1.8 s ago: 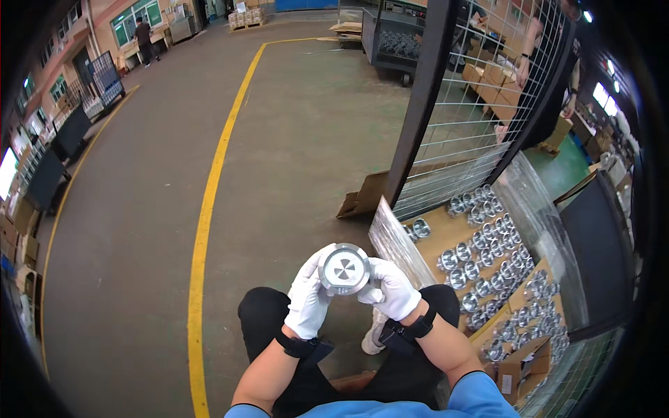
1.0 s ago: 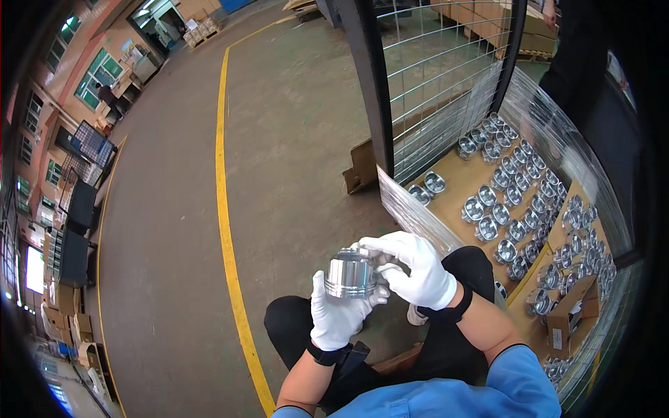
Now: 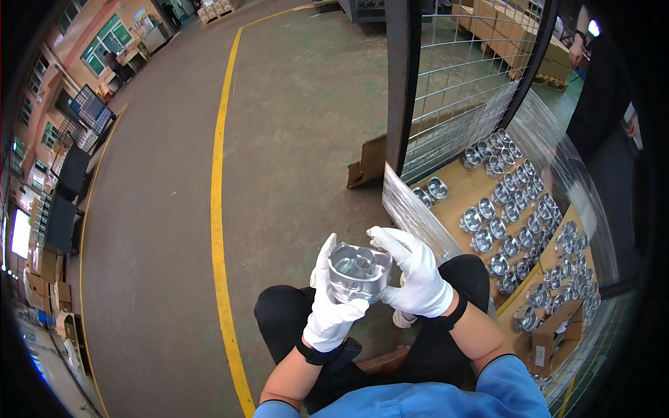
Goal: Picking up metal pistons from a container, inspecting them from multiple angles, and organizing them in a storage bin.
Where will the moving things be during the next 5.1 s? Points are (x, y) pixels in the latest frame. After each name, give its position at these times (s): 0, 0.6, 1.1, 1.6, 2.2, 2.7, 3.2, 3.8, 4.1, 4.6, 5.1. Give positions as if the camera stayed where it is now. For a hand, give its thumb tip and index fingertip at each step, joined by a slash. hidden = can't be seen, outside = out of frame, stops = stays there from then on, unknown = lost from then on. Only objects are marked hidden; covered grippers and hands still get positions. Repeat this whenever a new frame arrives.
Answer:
shiny metal piston: (359, 273) (358, 275) (361, 270) (352, 272) (346, 279) (349, 291) (358, 270) (351, 267) (426, 237) (452, 181) (456, 180)
left hand: (366, 305)/(335, 238) (375, 291)/(329, 247) (327, 277)/(361, 249) (374, 303)/(323, 242) (330, 310)/(338, 244) (338, 312)/(334, 246) (320, 293)/(328, 234) (311, 277)/(329, 230) (339, 279)/(368, 242) (354, 265)/(371, 244) (359, 259)/(379, 241)
right hand: (376, 283)/(373, 235) (375, 281)/(369, 252) (378, 280)/(373, 244) (374, 284)/(370, 247) (362, 328)/(371, 260) (362, 315)/(369, 260) (365, 291)/(376, 229) (374, 287)/(374, 274) (442, 251)/(444, 238) (453, 186)/(455, 186) (457, 195)/(461, 193)

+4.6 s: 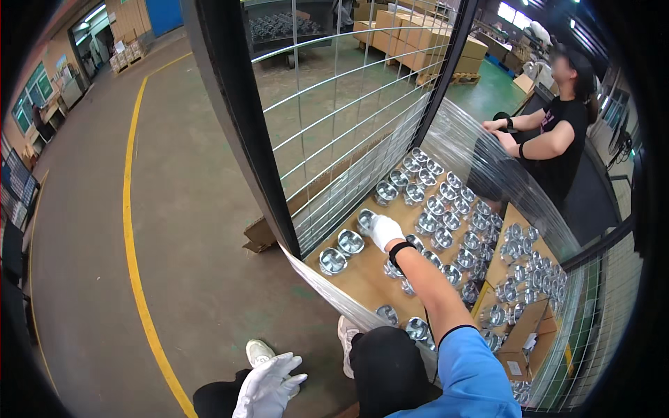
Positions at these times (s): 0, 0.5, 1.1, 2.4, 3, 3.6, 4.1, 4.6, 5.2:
left hand: (259, 392)/(277, 351) (266, 376)/(286, 345) outside outside outside outside outside outside outside
right hand: (371, 226)/(373, 225) (374, 249)/(379, 243) outside (431, 416)/(433, 413) outside/(437, 414) (398, 387)/(393, 380) (402, 403)/(394, 396) outside outside

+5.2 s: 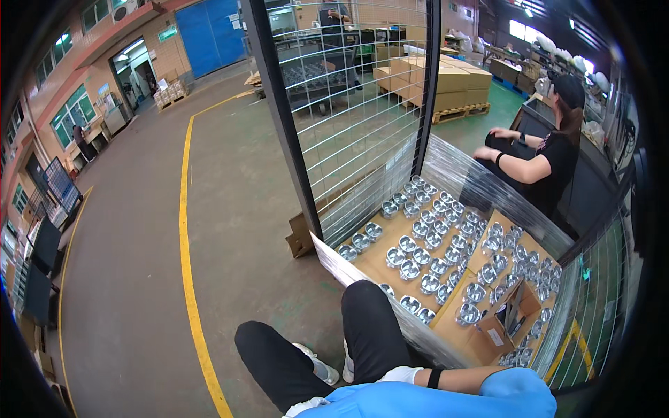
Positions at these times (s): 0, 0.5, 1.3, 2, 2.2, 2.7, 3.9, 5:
left hand: (327, 403)/(333, 393) (336, 411)/(342, 401) (339, 414)/(347, 406) (275, 383)/(278, 368) (256, 365)/(270, 353) (270, 285)/(287, 281) (288, 295)/(300, 289) (277, 289)/(293, 288)
right hand: (378, 392)/(378, 391) (364, 386)/(356, 389) (395, 386)/(392, 388) (382, 352)/(383, 346) (354, 336)/(356, 337) (282, 250)/(272, 256) (303, 255)/(298, 249) (415, 197)/(417, 189)

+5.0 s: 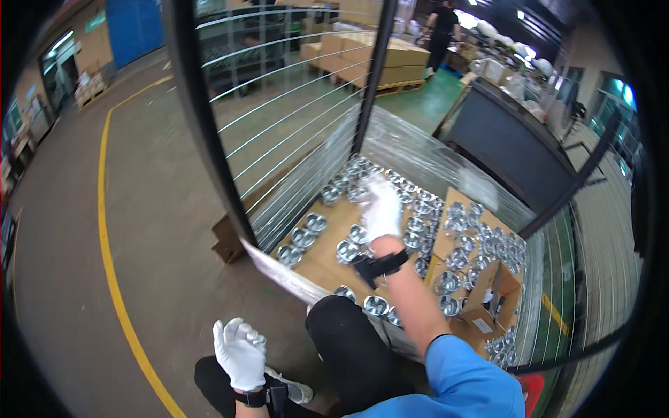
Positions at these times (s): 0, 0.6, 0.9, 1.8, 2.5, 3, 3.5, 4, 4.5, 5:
shiny metal piston: (330, 195) (328, 199) (330, 203) (230, 335) (240, 334) (229, 342) (225, 340) (232, 340) (288, 247) (278, 248)
left hand: (215, 326)/(234, 322) (230, 336)/(245, 328) (232, 336)/(246, 328) (212, 343)/(218, 320) (208, 339)/(238, 321) (200, 344)/(231, 320) (199, 346)/(224, 319) (224, 350)/(216, 322) outside outside
right hand: (371, 183)/(371, 173) (334, 204)/(332, 201) (327, 207)/(333, 207) (251, 323)/(241, 325) (254, 330)/(241, 323) (251, 335)/(232, 321) (249, 345)/(226, 324) (249, 345)/(228, 324) (314, 245)/(305, 234) (297, 239)/(289, 235)

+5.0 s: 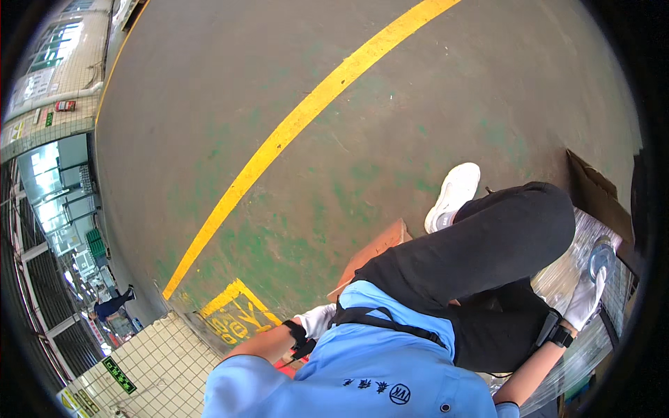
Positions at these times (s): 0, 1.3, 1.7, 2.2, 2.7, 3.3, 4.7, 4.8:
shiny metal piston: (601, 259) (596, 255) (596, 268) (595, 268) (606, 305) (619, 275) (618, 250) (619, 250)
left hand: (339, 305)/(351, 308) (330, 309)/(329, 312) (327, 305)/(328, 305) (444, 108)/(438, 119) (619, 279)/(607, 295) unknown
right hand: (599, 279)/(601, 266) (586, 276)/(592, 264) (589, 292)/(595, 276) (603, 277)/(601, 265) (613, 315)/(608, 329) (610, 276)/(618, 263) (601, 257)/(626, 245) (601, 256)/(625, 246)

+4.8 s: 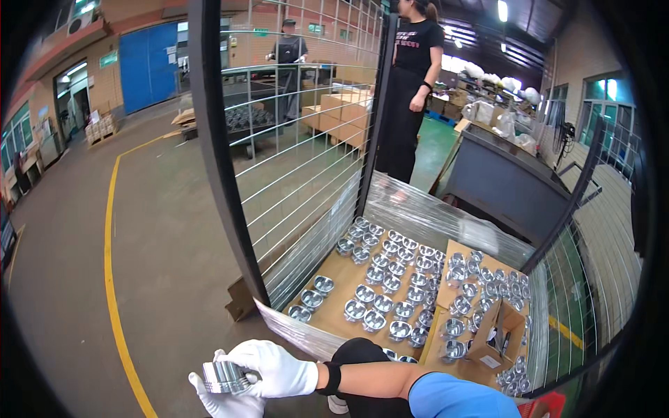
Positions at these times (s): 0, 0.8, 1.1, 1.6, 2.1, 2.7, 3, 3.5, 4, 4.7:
shiny metal piston: (225, 376) (227, 381) (244, 373) (243, 371) (230, 386) (236, 385) (234, 386) (227, 385) (233, 377) (233, 379)
left hand: (187, 372)/(212, 388) (192, 381)/(219, 359) (211, 377)/(233, 349) (215, 385)/(238, 350) (203, 377)/(219, 397) (206, 393)/(229, 359) (204, 392)/(223, 362) (263, 388)/(195, 372) (234, 388)/(191, 370) (237, 395)/(202, 365)
right hand: (241, 387)/(223, 360) (247, 387)/(227, 367) (254, 383)/(243, 364) (252, 385)/(243, 365) (244, 393)/(230, 367) (252, 391)/(232, 369) (253, 391)/(231, 368) (250, 386)/(223, 347) (251, 384)/(231, 363) (256, 378)/(228, 352)

